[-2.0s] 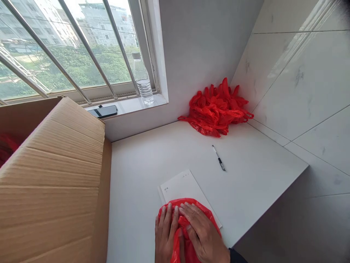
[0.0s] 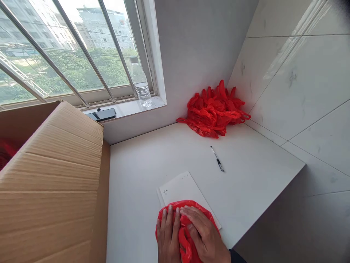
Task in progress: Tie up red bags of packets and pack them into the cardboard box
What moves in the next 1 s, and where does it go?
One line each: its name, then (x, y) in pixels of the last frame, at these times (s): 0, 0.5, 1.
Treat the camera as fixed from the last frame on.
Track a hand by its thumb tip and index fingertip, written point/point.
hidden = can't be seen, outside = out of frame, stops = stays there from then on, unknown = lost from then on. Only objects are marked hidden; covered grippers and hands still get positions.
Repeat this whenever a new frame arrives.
red plastic bag: (184, 229) (185, 238) (184, 241)
left hand: (178, 232)/(177, 213) (161, 233)/(163, 211) (163, 248)/(171, 223)
right hand: (189, 225)/(180, 211) (208, 195)/(198, 200) (209, 206)/(197, 208)

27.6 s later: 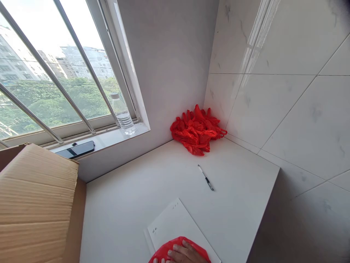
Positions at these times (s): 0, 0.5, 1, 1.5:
red plastic bag: hidden (176, 257) outside outside

